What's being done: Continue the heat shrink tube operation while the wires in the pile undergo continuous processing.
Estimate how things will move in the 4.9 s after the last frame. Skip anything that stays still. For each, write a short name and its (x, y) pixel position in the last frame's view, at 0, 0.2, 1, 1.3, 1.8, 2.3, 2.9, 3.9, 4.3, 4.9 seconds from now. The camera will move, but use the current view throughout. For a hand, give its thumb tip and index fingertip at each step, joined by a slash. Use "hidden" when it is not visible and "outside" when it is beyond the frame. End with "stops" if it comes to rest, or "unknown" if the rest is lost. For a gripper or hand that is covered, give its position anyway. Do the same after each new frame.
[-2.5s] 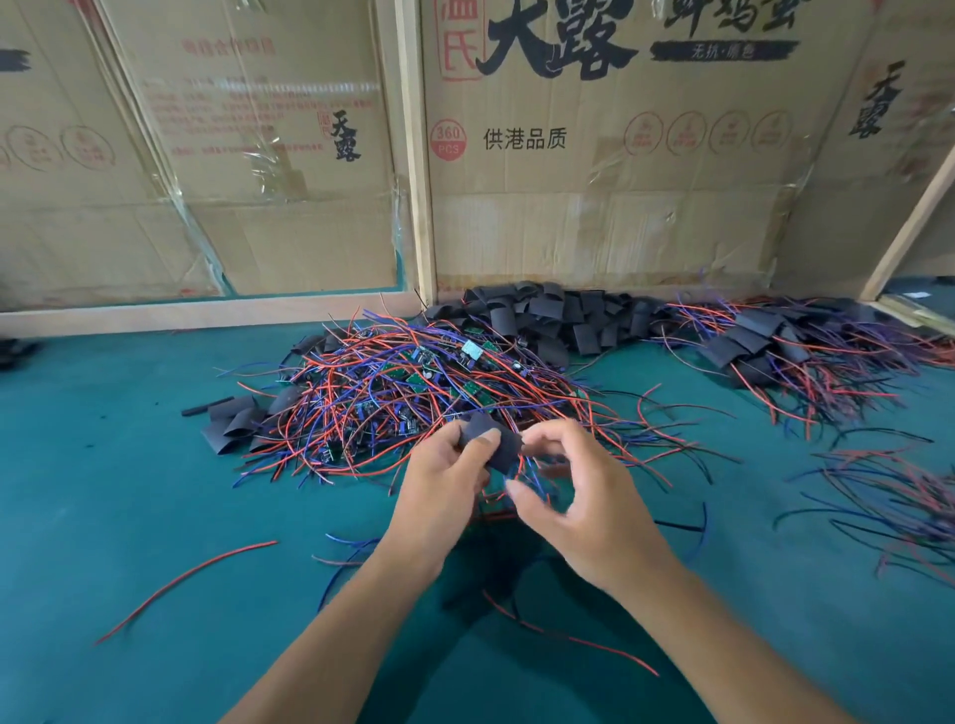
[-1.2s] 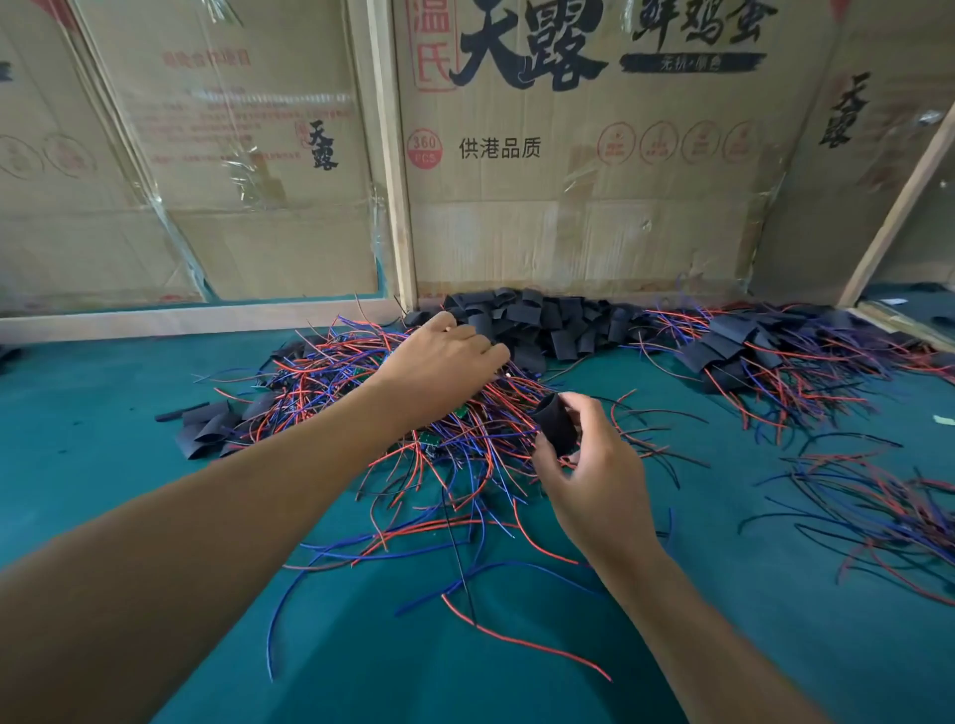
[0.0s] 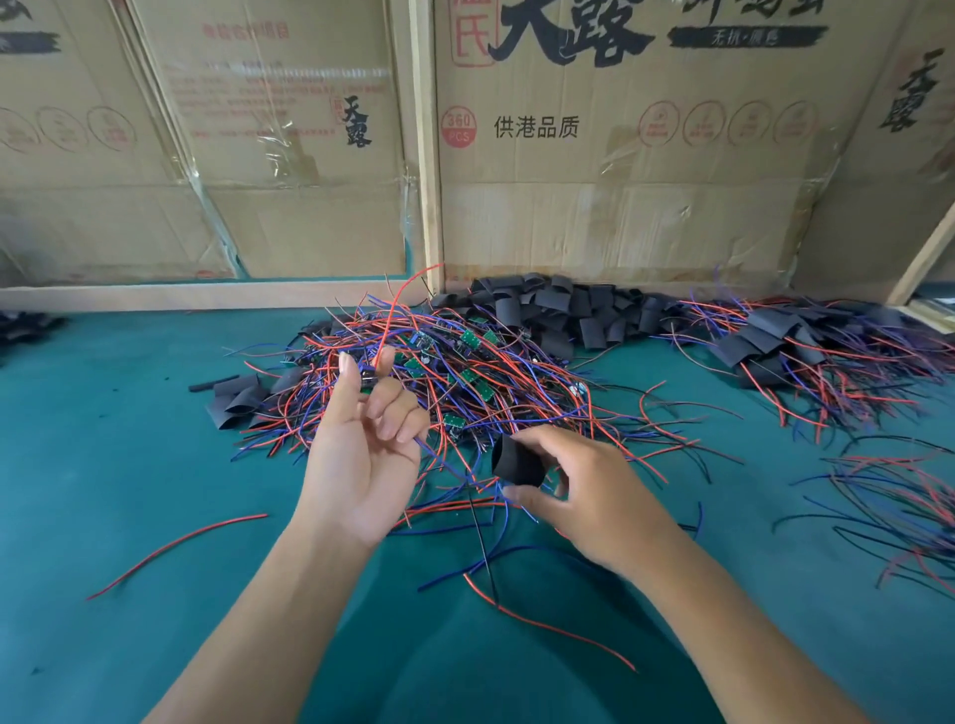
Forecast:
black heat shrink sleeve: (518, 461) (522, 473) (508, 472) (502, 487) (494, 500) (487, 490) (514, 444) (537, 436) stops
small circuit board with wires: (367, 382) (345, 376) (359, 376) (348, 373) (346, 363) (371, 373) (476, 421) (497, 421) stops
left hand: (356, 354)/(396, 356) (330, 350)/(375, 344) (344, 350)/(397, 339) (332, 347)/(384, 340) (338, 339)/(381, 330) (371, 345)/(400, 342) (503, 419)/(490, 417) (499, 428)/(489, 406) (491, 423)/(485, 405) (495, 429)/(490, 412)
right hand: (505, 488)/(503, 448) (509, 500)/(507, 473) (503, 502)/(493, 467) (499, 514)/(481, 473) (493, 529)/(474, 482) (477, 521)/(474, 478) (497, 473)/(498, 436) (522, 460)/(514, 417) stops

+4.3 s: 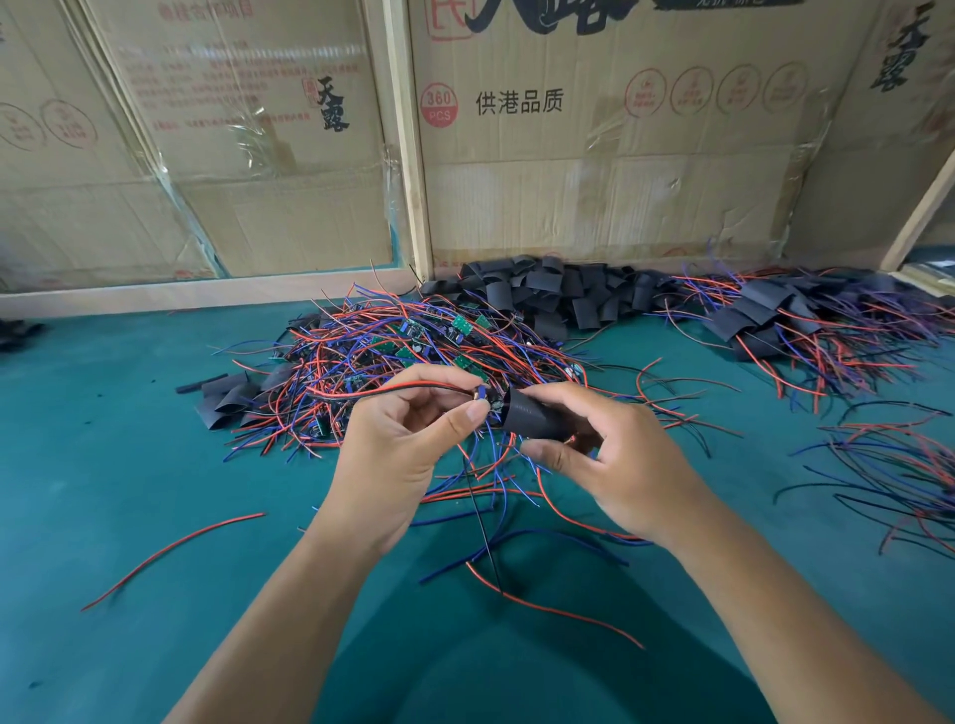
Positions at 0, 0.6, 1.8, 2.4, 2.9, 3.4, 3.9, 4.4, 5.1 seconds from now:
black heat shrink sleeve: (537, 417) (536, 419) (530, 421) (590, 366) hidden hidden hidden hidden hidden
small circuit board with wires: (492, 405) (497, 408) (514, 418) (587, 366) hidden hidden hidden hidden hidden
black heat shrink sleeve: hidden hidden hidden hidden hidden hidden (583, 297) (561, 273) (514, 307)
left hand: (485, 408)/(478, 390) (491, 414)/(484, 396) (490, 407)/(507, 417) (497, 411)/(499, 409) (518, 442)/(525, 454) (523, 440)/(526, 461) (524, 443)/(524, 464) (523, 442)/(523, 464) (515, 442)/(520, 457)
right hand: (519, 443)/(513, 400) (521, 444)/(513, 402) (514, 442)/(511, 399) (579, 377)/(588, 360) (768, 277)/(770, 266) (635, 308)/(629, 320) (575, 311)/(585, 296) (543, 272)/(544, 280) (488, 305)/(490, 293)

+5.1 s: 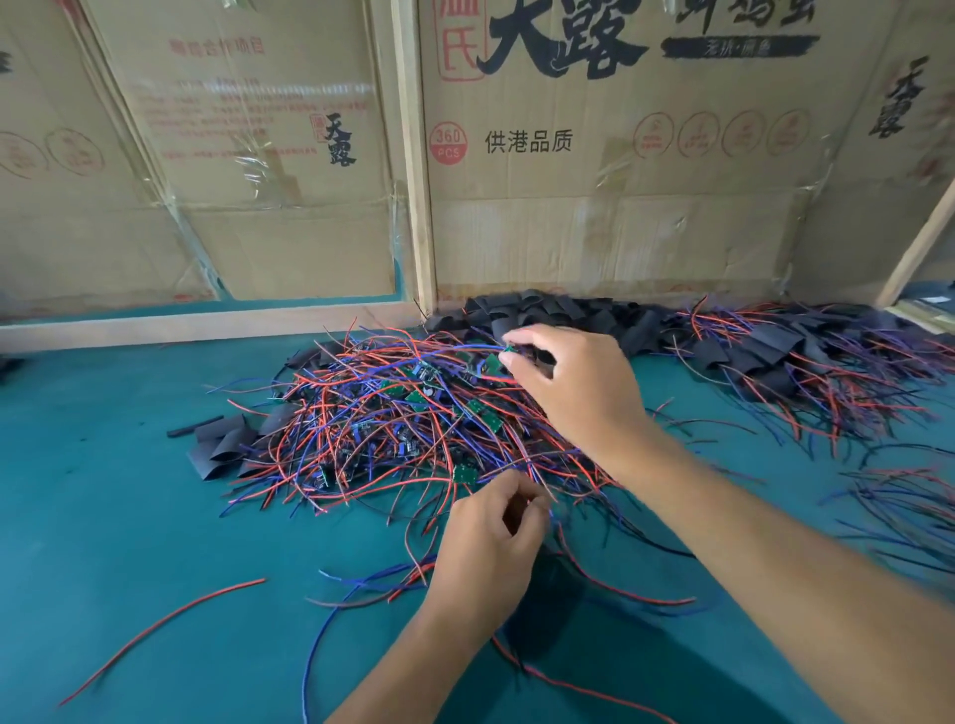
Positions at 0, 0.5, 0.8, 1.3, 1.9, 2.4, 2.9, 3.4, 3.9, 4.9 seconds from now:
black heat shrink sleeve: (534, 354) (573, 497) (644, 465) (673, 463) (644, 485) (612, 481) (623, 467) (625, 464) (590, 490) (598, 495)
small circuit board with wires: (519, 508) (515, 484) (474, 456) (431, 437) (423, 434) (409, 428) (431, 433) (435, 438) (513, 473) (559, 485)
left hand: (537, 497)/(545, 516) (525, 460)/(531, 477) (474, 436)/(482, 448) (402, 405)/(437, 426) (414, 404)/(451, 411) (398, 404)/(433, 402) (426, 408)/(458, 414) (430, 413)/(456, 422) (537, 476)/(550, 440) (548, 489)/(543, 481)
right hand: (507, 351)/(508, 339) (524, 526)/(526, 474) (598, 475)/(601, 462) (626, 468)/(649, 471) (607, 514)/(592, 470) (564, 504)/(583, 480) (576, 484)/(596, 460) (581, 474)/(596, 444) (550, 515)/(562, 463) (551, 520)/(569, 477)

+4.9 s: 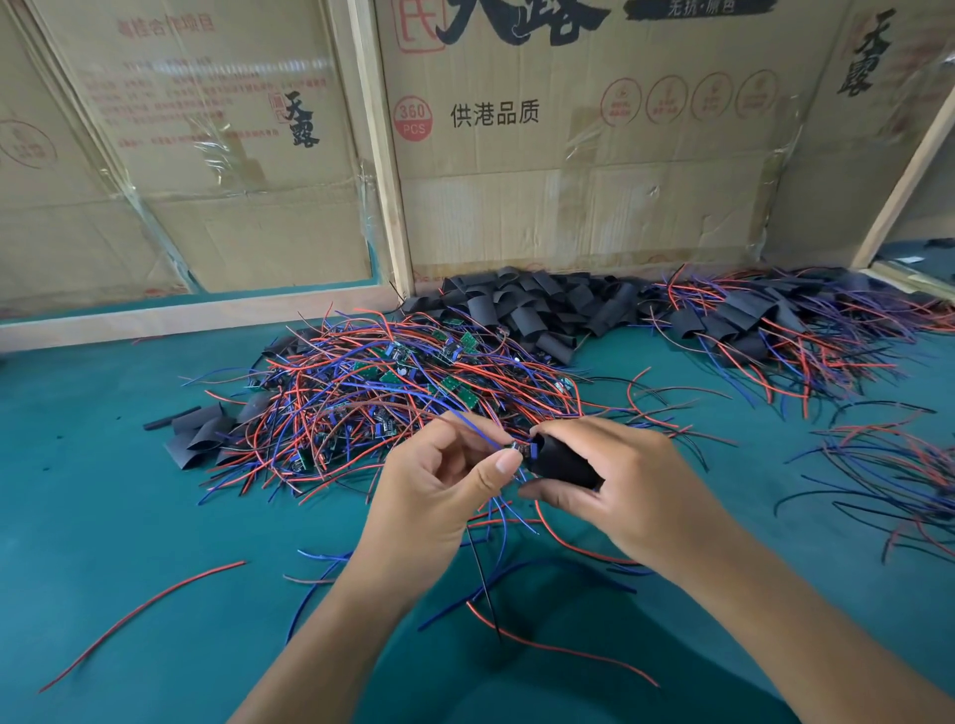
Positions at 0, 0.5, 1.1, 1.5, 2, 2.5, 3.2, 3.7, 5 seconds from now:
black heat shrink sleeve: (564, 461) (561, 465) (551, 470) (553, 472) (583, 427) (752, 244) hidden hidden hidden
small circuit board with wires: (524, 452) (529, 459) (536, 467) (544, 470) (580, 426) (752, 244) hidden hidden hidden
black heat shrink sleeve: hidden hidden hidden hidden hidden hidden (553, 334) (635, 331) (645, 420)
small circuit board with wires: hidden hidden hidden hidden hidden hidden hidden (492, 490) (436, 464)
left hand: (512, 456)/(508, 450) (522, 460)/(518, 458) (519, 466)/(523, 458) (525, 472)/(527, 466) (503, 447)/(509, 455) (518, 466)/(503, 496) (526, 468)/(487, 511) (513, 461)/(490, 497) (455, 475)/(459, 450)
right hand: (518, 487)/(538, 446) (520, 490)/(533, 443) (515, 495)/(512, 428) (544, 483)/(536, 462) (562, 435)/(563, 412) (766, 262)/(784, 231) (555, 350)/(566, 332) (634, 328)/(637, 360) (607, 431)/(625, 415)

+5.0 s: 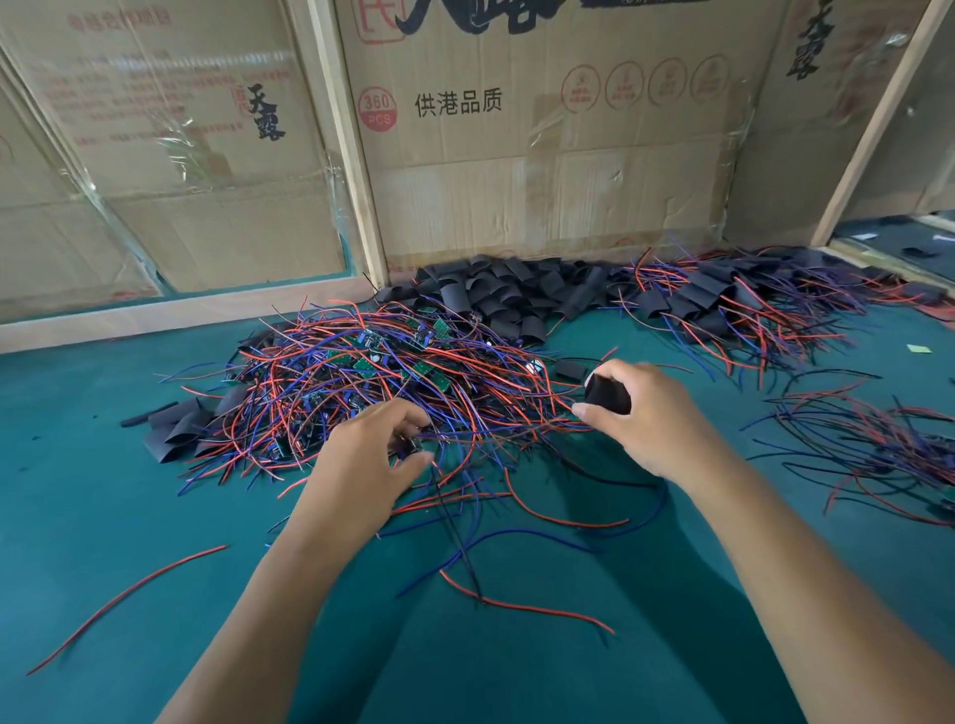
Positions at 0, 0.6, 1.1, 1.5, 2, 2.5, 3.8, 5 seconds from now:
black heat shrink sleeve: (607, 394) (607, 399) (583, 397) (571, 389) (565, 381) (509, 434) (503, 440) (497, 445)
small circuit board with wires: (409, 443) (414, 458) (406, 445) (408, 441) (417, 449) (436, 455) (467, 443) (467, 442)
left hand: (427, 453)/(430, 430) (447, 451)/(443, 464) (436, 428)/(437, 459) (436, 425)/(446, 452) (447, 437)/(448, 465) (462, 453)/(465, 466) (470, 458)/(469, 447) (463, 446)/(464, 417)
right hand: (572, 407)/(588, 390) (583, 418)/(579, 388) (556, 414)/(557, 376) (549, 409)/(551, 375) (550, 400)/(546, 361) (502, 454)/(492, 418) (482, 463)/(479, 417) (473, 467)/(473, 427)

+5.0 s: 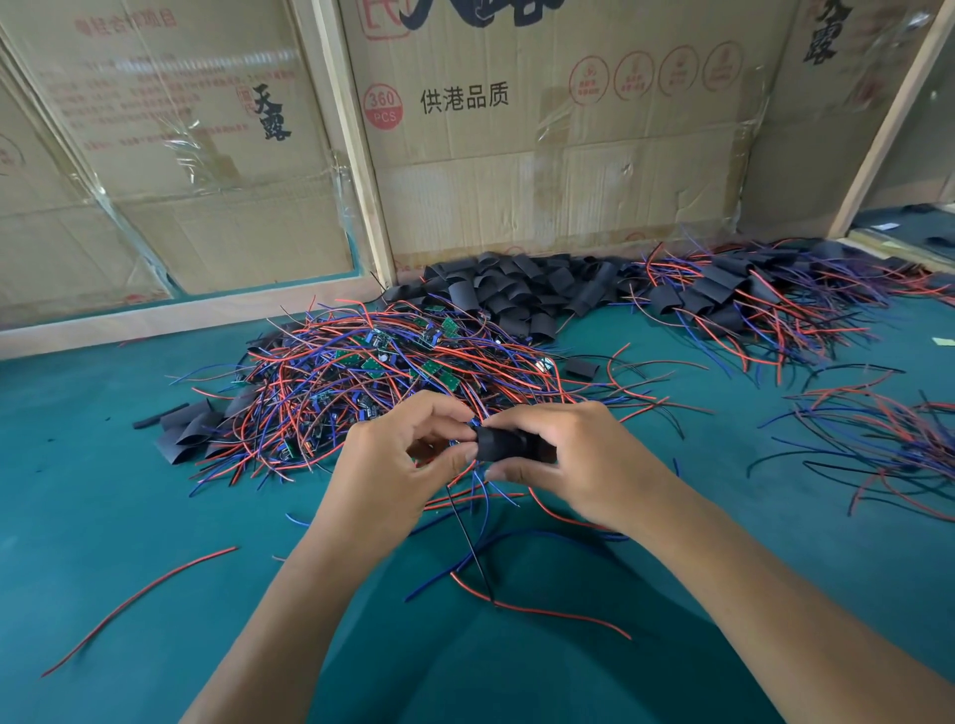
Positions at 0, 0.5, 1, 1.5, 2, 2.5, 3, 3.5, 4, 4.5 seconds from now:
black heat shrink sleeve: (507, 445) (511, 444) (635, 310) hidden hidden hidden hidden hidden hidden hidden
small circuit board with wires: (477, 442) (499, 444) (635, 310) hidden hidden hidden hidden hidden hidden hidden
black heat shrink sleeve: (579, 367) (579, 367) (579, 367) (579, 367) (601, 330) (474, 451) (513, 408) (507, 412) (521, 393) (507, 423)
small circuit board with wires: hidden hidden hidden hidden hidden hidden hidden hidden (386, 304) (319, 384)
left hand: (473, 446)/(474, 417) (475, 445)/(486, 413) (427, 436)/(442, 417) (410, 420)/(428, 404) (414, 418)/(427, 408) (505, 466)/(488, 423) (469, 411)/(461, 381) (379, 348)/(379, 326) (422, 312)/(395, 301) (314, 341)/(326, 373)
right hand: (484, 468)/(483, 426) (495, 462)/(501, 425) (636, 323)/(634, 299) (656, 299)/(662, 277) (605, 322)/(612, 333) (488, 435)/(495, 455) (521, 408)/(507, 410) (509, 416)/(501, 413) (523, 396)/(518, 395) (511, 437)/(503, 419)

